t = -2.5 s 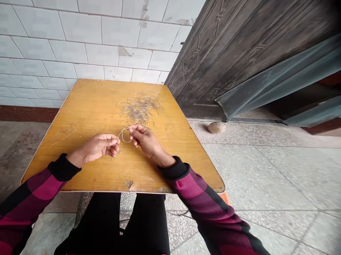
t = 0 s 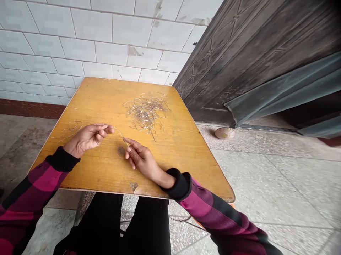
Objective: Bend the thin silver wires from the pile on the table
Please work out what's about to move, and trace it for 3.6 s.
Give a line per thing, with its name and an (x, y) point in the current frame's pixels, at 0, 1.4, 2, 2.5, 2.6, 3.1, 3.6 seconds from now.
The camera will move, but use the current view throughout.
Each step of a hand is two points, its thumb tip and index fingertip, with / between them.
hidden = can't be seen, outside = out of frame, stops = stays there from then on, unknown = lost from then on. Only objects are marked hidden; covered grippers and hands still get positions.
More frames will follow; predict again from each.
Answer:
thin silver wire: (123, 137) (115, 155) (116, 155) (125, 141) (124, 141) (122, 148) (121, 149)
left hand: (104, 130)/(108, 125) (119, 138)/(122, 143) (120, 137)/(121, 141) (118, 133)/(115, 140) (122, 142)/(117, 148) (121, 147)/(123, 153) (124, 149)/(125, 155)
right hand: (127, 148)/(121, 139) (119, 163)/(114, 167) (117, 163)/(114, 167) (121, 149)/(120, 151) (121, 150)/(121, 153) (120, 155)/(120, 160) (120, 153)/(122, 158)

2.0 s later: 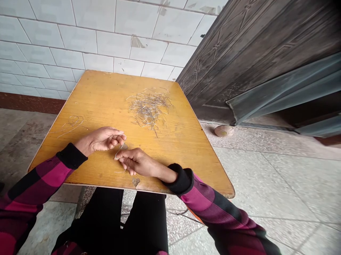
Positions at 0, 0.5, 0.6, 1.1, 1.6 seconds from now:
thin silver wire: (118, 151) (127, 136) (127, 137) (124, 144) (123, 145)
left hand: (122, 133)/(123, 137) (121, 128)/(117, 135) (124, 138)/(120, 144) (124, 143)/(125, 149) (126, 145)/(127, 152)
right hand: (120, 159)/(116, 163) (124, 145)/(122, 147) (123, 146)/(123, 149) (122, 151)/(123, 155) (122, 149)/(124, 154)

